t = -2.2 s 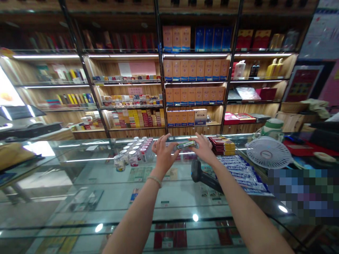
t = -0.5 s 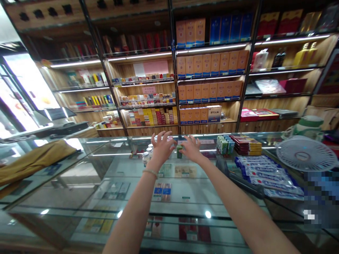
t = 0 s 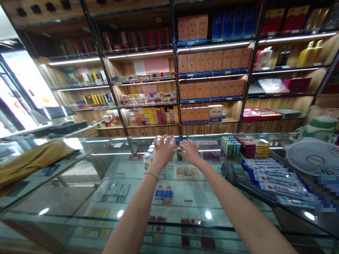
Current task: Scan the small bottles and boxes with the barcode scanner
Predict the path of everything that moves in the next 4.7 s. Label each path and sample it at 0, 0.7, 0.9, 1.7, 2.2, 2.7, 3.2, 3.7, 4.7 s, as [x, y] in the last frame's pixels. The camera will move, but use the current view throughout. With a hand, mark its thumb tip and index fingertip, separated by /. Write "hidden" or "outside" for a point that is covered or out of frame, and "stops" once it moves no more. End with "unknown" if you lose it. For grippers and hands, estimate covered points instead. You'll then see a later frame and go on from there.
small green gum box: [179, 152] [179, 152] [179, 149] [178, 142] stops
left hand: [173, 151]/[177, 148] [173, 150]/[177, 149] [174, 149]/[178, 147] [175, 145]/[177, 140] [178, 144]/[178, 133] [188, 140]/[190, 130] [209, 136]/[209, 127] [222, 141]/[224, 132] [228, 147]/[230, 141]
right hand: [180, 153]/[180, 148] [181, 156]/[182, 154] [181, 153]/[182, 151] [181, 146]/[181, 143] [183, 145]/[185, 136] [195, 143]/[195, 134] [224, 139]/[222, 129] [234, 143]/[231, 133] [235, 143]/[233, 140]

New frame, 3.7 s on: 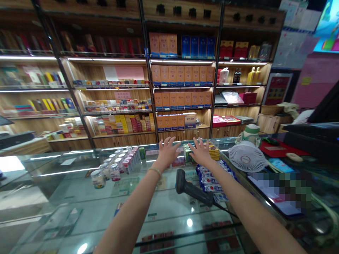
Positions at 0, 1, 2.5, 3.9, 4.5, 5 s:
black handheld barcode scanner: [192, 190] [192, 190] [192, 190] [188, 190] [187, 189] [185, 189]
small green gum box: [187, 153] [187, 152] [175, 162] [170, 159] stops
left hand: [179, 153]/[181, 144] [183, 158]/[186, 152] [166, 165]/[166, 162] [162, 164]/[162, 160] stops
right hand: [191, 154]/[189, 144] [190, 154]/[189, 151] [187, 167]/[187, 156] [186, 198]/[187, 181] [190, 197]/[188, 184] [184, 192]/[186, 181]

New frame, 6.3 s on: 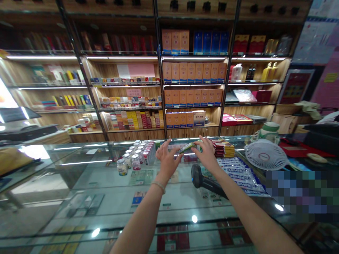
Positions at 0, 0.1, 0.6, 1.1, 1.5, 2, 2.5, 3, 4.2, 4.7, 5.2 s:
small green gum box: [186, 148] [186, 148] [184, 146] [167, 150] [156, 154] [154, 155] [155, 156] [156, 152] [157, 148] stops
left hand: [181, 154]/[180, 150] [182, 154]/[180, 151] [181, 152]/[179, 145] [161, 151]/[162, 146] [148, 153]/[152, 147] [147, 152]/[151, 149] [149, 155]/[153, 152] [152, 153]/[155, 151] [157, 149]/[158, 139] [172, 148]/[173, 139] [185, 143]/[185, 136]
right hand: [192, 148]/[193, 145] [192, 148]/[193, 145] [187, 143]/[187, 141] [169, 151]/[170, 149] [158, 155]/[160, 153] [157, 153]/[158, 151] [159, 161]/[160, 158] [160, 157]/[160, 156] [162, 154]/[167, 141] [179, 151]/[181, 140] [199, 144]/[200, 135]

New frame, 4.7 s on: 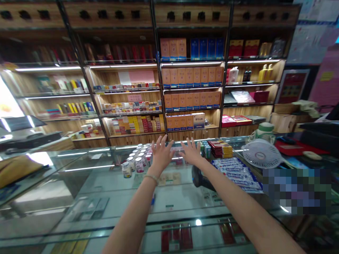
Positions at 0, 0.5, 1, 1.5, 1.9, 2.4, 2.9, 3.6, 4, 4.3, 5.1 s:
small green gum box: hidden hidden [202, 149] [202, 149] [202, 149] [201, 147] [199, 141] [192, 152] [190, 154] [190, 152] [191, 155]
left hand: [173, 151]/[173, 142] [185, 146]/[185, 139] [195, 143]/[195, 134] [197, 149]/[199, 142] [198, 150]/[200, 146] [199, 149]/[199, 147] [197, 143]/[197, 140] [188, 155]/[187, 150] [189, 160]/[186, 155] [186, 157]/[184, 154] [185, 159]/[184, 156]
right hand: [180, 153]/[181, 142] [198, 146]/[199, 137] [201, 149]/[201, 138] [202, 150]/[202, 141] [203, 151]/[202, 144] [204, 148]/[203, 147] [202, 141]/[201, 140] [195, 153]/[194, 151] [197, 152]/[197, 150] [198, 152]/[197, 150] [203, 180]/[203, 167]

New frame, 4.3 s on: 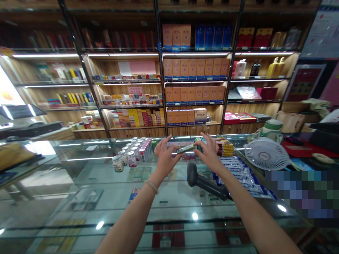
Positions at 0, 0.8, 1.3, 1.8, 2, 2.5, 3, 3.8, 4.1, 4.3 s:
black handheld barcode scanner: [204, 183] [200, 179] [199, 179] [203, 178] [201, 180] [200, 175] [199, 173] [200, 183] stops
right hand: [195, 149]/[194, 147] [197, 180]/[199, 165] [197, 184]/[199, 176] [204, 186]/[201, 175] [202, 190]/[201, 179] [202, 182]/[201, 174] [197, 178]/[202, 171] [193, 157]/[193, 148] [188, 151]/[188, 144] [187, 148]/[188, 145]

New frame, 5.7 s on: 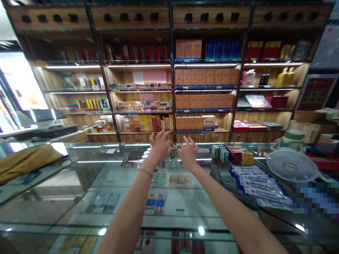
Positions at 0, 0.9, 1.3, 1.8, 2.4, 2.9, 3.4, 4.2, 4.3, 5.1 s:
small green gum box: [175, 148] [172, 151] [172, 156] [172, 156] [173, 156] [172, 156] stops
left hand: [171, 149]/[173, 147] [168, 152]/[171, 152] [167, 152]/[169, 151] [168, 153]/[170, 152] [171, 153]/[170, 153] [171, 153]/[171, 153] [170, 152]/[171, 147] [183, 143]/[184, 135] [187, 142]/[188, 136] [210, 137]/[210, 132]
right hand: [177, 150]/[177, 148] [174, 155]/[174, 153] [174, 158]/[176, 157] [174, 160]/[176, 159] [175, 160]/[176, 158] [176, 159]/[176, 158] [175, 158]/[179, 151] [189, 150]/[192, 141] [193, 150]/[195, 141] [219, 142]/[218, 133]

